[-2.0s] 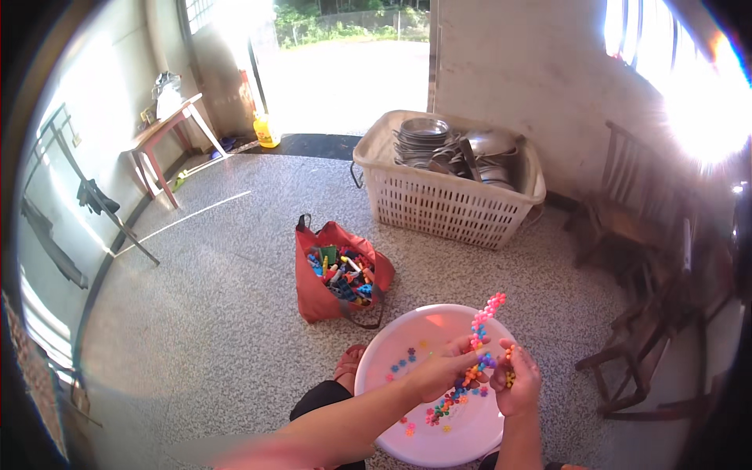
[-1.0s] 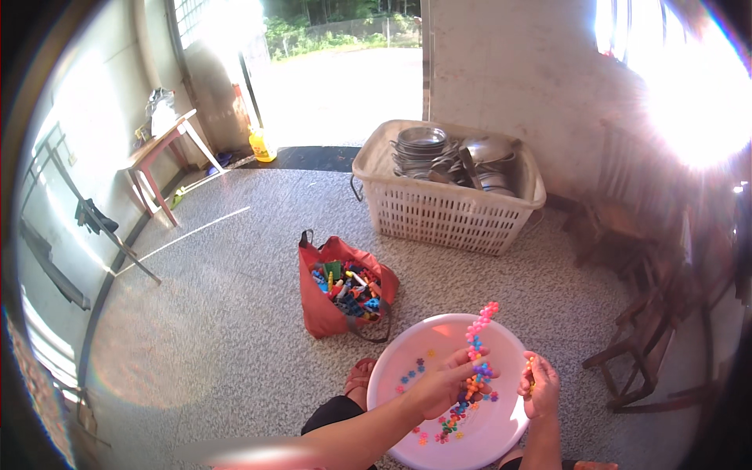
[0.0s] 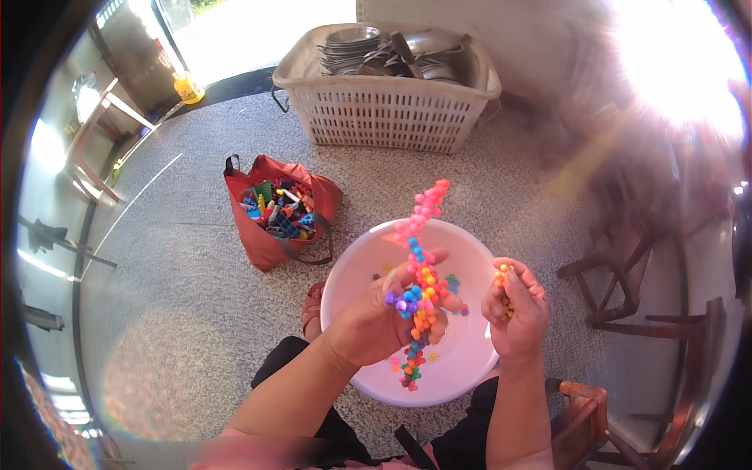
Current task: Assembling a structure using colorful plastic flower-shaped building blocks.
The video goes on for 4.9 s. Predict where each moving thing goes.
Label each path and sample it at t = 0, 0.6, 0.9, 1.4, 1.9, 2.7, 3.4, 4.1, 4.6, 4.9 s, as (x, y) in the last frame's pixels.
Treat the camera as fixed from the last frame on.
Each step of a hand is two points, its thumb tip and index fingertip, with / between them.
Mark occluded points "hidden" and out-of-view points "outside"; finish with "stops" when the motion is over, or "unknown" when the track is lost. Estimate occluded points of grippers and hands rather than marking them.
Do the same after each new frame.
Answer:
multicolored flower block structure: (423, 294) (443, 301) (450, 299) (449, 298) (442, 291) (445, 300) (435, 296) (437, 300) (445, 317) (451, 318)
orange flower block: (502, 276) (502, 317) (501, 322) (499, 319) (501, 314) (488, 325) (479, 325) (473, 325) (466, 338) (468, 342)
left hand: (382, 272)/(439, 252) (455, 295)/(444, 267) (474, 315)/(457, 273) (471, 317)/(456, 276) (462, 302)/(446, 262) (465, 311)/(448, 271) (456, 313)/(442, 272) (458, 311)/(444, 276) (447, 298)/(453, 277) (458, 332)/(453, 281)
right hand: (511, 271)/(499, 259) (506, 321)/(498, 298) (500, 332)/(496, 308) (496, 325)/(491, 308) (502, 322)/(497, 301) (482, 333)/(478, 318) (472, 333)/(467, 316) (468, 336)/(463, 321) (505, 298)/(503, 284) (507, 302)/(504, 286)

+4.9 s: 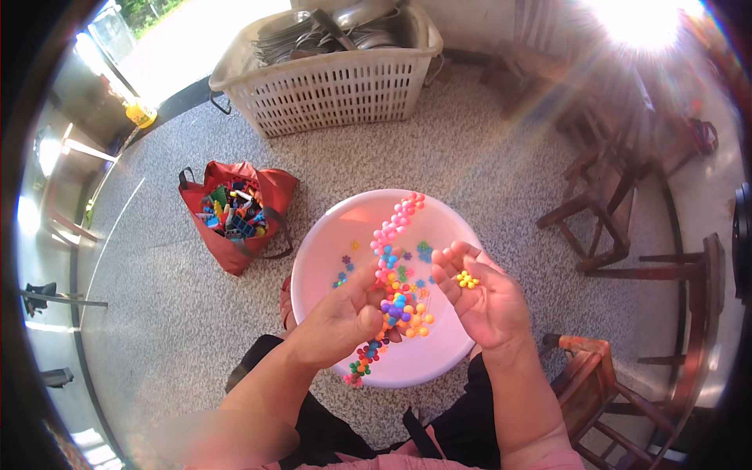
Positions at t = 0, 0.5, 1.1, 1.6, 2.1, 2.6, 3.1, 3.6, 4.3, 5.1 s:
multicolored flower block structure: (394, 296) (381, 302) (387, 289) (368, 299) (372, 296) (375, 289) (382, 298) (388, 300) (337, 272) (255, 273)
orange flower block: (417, 321) (392, 346) (361, 280) (366, 299) (387, 294) (400, 295) (415, 302) (413, 301) (349, 262) (224, 287)
yellow flower block: (466, 280) (460, 288) (456, 267) (453, 272) (464, 241) (439, 299) (443, 303) (429, 303) (367, 263) (228, 298)
left hand: (394, 314)/(396, 254) (399, 336)/(395, 263) (384, 307)/(391, 277) (380, 327)/(391, 272) (367, 300)/(395, 284) (392, 305)/(410, 274) (405, 310)/(416, 286) (407, 308)/(418, 287) (340, 270)/(353, 257) (213, 288)/(233, 276)
right hand: (465, 268)/(459, 250) (468, 264)/(458, 261) (457, 261)/(443, 253) (465, 261)/(446, 262) (473, 247)/(456, 234) (441, 306)/(433, 286) (439, 308)/(442, 289) (433, 308)/(432, 287) (456, 257)/(449, 248) (351, 328)/(344, 314)

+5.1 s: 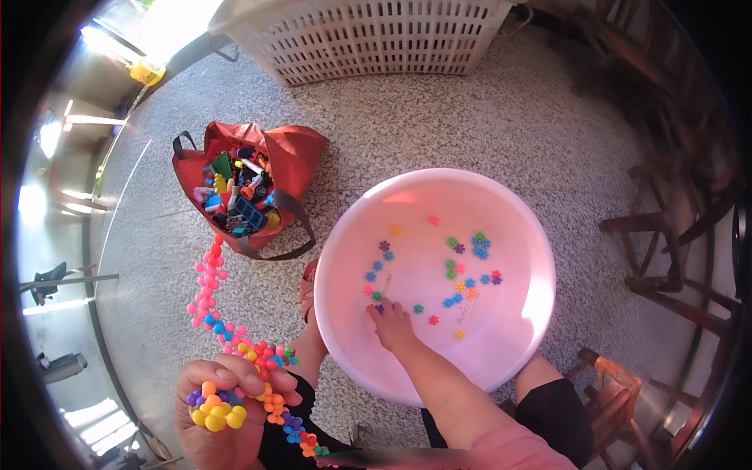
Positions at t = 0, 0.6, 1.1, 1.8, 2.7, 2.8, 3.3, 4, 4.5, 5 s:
multicolored flower block structure: (253, 362) (284, 446) (429, 457) (453, 421) (493, 412) (494, 420) (477, 417) (469, 420) (485, 438) (471, 435)
orange flower block: (209, 396) (307, 456) (460, 460) (475, 414) (513, 405) (515, 413) (500, 411) (500, 415) (497, 424) (491, 428)
yellow flower block: (219, 415) (341, 469) (485, 467) (497, 424) (525, 410) (526, 418) (512, 418) (513, 420) (512, 431) (506, 437)
yellow flower block: hidden (401, 316) (558, 371) (576, 414) (560, 414) (555, 417) (560, 409) (550, 414) (561, 424) (546, 433)
blue flower block: hidden hidden (537, 382) (565, 442) (554, 439) (549, 441) (553, 432) (547, 436) (556, 447) (544, 454)
purple flower block: hidden hidden hidden hidden (597, 430) (593, 432) (597, 424) (589, 427) (598, 436) (587, 443)
left hand: (193, 403)/(220, 372) outside/(328, 427) outside/(492, 444) (467, 428)/(492, 406) (503, 412)/(513, 397) (509, 423)/(520, 402) (487, 426)/(499, 406) (487, 427)/(499, 407) (478, 435)/(507, 411) (481, 438)/(497, 419)
right hand: (379, 326)/(372, 308) (405, 311)/(397, 310) (582, 360)/(553, 340) (593, 407)/(588, 392) (569, 426)/(578, 388) (562, 432)/(572, 392) (567, 421)/(571, 391) (554, 425)/(558, 395) (573, 430)/(573, 401) (553, 439)/(558, 412)

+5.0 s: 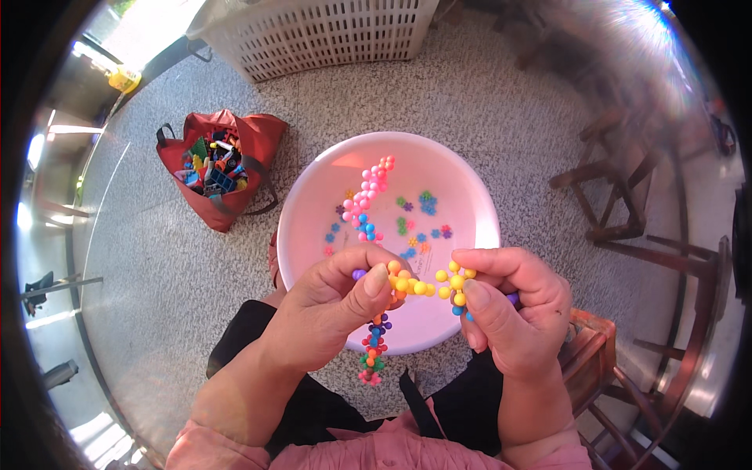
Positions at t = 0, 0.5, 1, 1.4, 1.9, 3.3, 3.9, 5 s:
multicolored flower block structure: (378, 280) (361, 276) (364, 271) (373, 259) (389, 244) (406, 285) (393, 289) (355, 293)
orange flower block: (396, 273) (386, 269) (388, 262) (394, 250) (413, 235) (416, 286) (404, 287) (375, 295)
yellow flower block: (415, 286) (409, 285) (406, 272) (413, 254) (432, 240) (430, 280) (421, 293) (397, 298)
yellow flower block: (456, 282) (433, 287) (433, 275) (433, 255) (448, 246) (450, 286) (443, 298) (419, 300)
blue flower block: (463, 310) (459, 301) (455, 292) (484, 241) (464, 252) (477, 301) (484, 294) (448, 305)
purple flower block: (511, 298) (492, 311) hidden hidden hidden hidden (519, 285) hidden
left hand: (382, 273)/(406, 273) (391, 280)/(398, 277) (392, 264)/(405, 268) (412, 272)/(407, 247) (431, 250)/(413, 215) (437, 304)/(438, 271) (431, 326)/(436, 280) (412, 333)/(417, 276)
right hand: (467, 290)/(462, 259) (445, 298)/(446, 266) (464, 280)/(450, 240) (496, 239)/(482, 219) (476, 245)/(461, 230) (488, 284)/(478, 272) (496, 283)/(479, 264) (450, 309)/(457, 285)

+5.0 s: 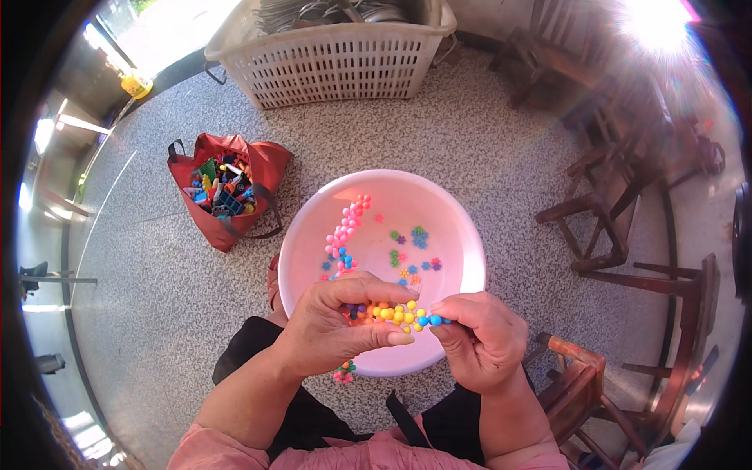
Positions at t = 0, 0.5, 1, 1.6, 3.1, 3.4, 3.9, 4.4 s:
multicolored flower block structure: (358, 309) (358, 306) (356, 290) (351, 294) (386, 297) (386, 300) (365, 300) (352, 304)
orange flower block: (375, 311) (371, 308) (363, 285) hidden hidden hidden hidden hidden
yellow flower block: (392, 314) (388, 308) (377, 286) hidden hidden hidden hidden (369, 303)
yellow flower block: (410, 316) (406, 309) (393, 284) (386, 283) (398, 293) (396, 296) (385, 298) (381, 304)
blue flower block: (434, 320) (421, 312) (412, 286) (406, 286) (410, 294) (407, 298) (400, 301) (394, 311)
red flower block: hidden hidden (457, 299) (446, 294) (460, 294) (455, 297) (435, 299) (417, 303)
purple flower block: hidden hidden (454, 278) (439, 278) (494, 304) (492, 304) (478, 308) (455, 314)
left hand: (404, 342)/(409, 297) (406, 332)/(409, 296) (392, 305)/(395, 268) (388, 291)/(405, 273) (395, 295)/(402, 279) (394, 297)/(401, 277) (387, 307)/(392, 279) (382, 319)/(387, 292)
right hand: (435, 323)/(441, 304) (428, 318)/(433, 301) (460, 269)/(443, 246) (451, 266)/(442, 249) (479, 292)/(455, 275) (468, 296)/(448, 278) (438, 308)/(425, 286) (418, 314)/(407, 289)

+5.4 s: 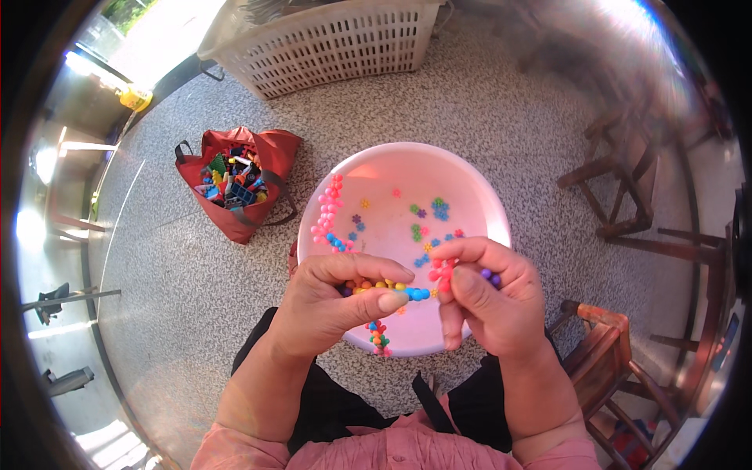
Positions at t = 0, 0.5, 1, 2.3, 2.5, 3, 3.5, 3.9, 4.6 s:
multicolored flower block structure: (362, 287) (379, 294) (386, 302) (381, 290) (377, 293) (374, 284) (366, 282) (360, 277) (364, 271)
yellow flower block: (382, 286) (377, 287) (371, 289) (397, 290) (393, 291) hidden hidden hidden hidden
yellow flower block: (396, 289) (383, 281) (388, 291) (415, 289) (412, 290) (408, 277) (400, 273) (402, 271) (395, 268)
blue flower block: (416, 294) (400, 274) (402, 283) (437, 295) (432, 299) (431, 280) (423, 275) (424, 276) (416, 277)
red flower block: (443, 273) (435, 277) (442, 285) (473, 292) (459, 293) (447, 275) (439, 266) (438, 271) (431, 270)
purple flower block: (490, 277) (472, 278) (479, 283) (513, 299) (496, 300) (480, 288) (473, 282) stops
left hand: (399, 302)/(402, 276) (360, 270)/(393, 256) (365, 301)/(403, 259) (425, 305)/(429, 280) (422, 304)/(427, 280) (419, 288)/(424, 271) (414, 282)/(419, 269) (412, 278)/(418, 264) (402, 283)/(407, 263)
right hand: (452, 278)/(434, 258) (451, 279)/(429, 251) (459, 287)/(436, 257) (473, 305)/(460, 269) (457, 307)/(447, 272) (441, 292)/(435, 266) (439, 281)/(429, 257) (442, 276)/(422, 261) (438, 284)/(417, 257)

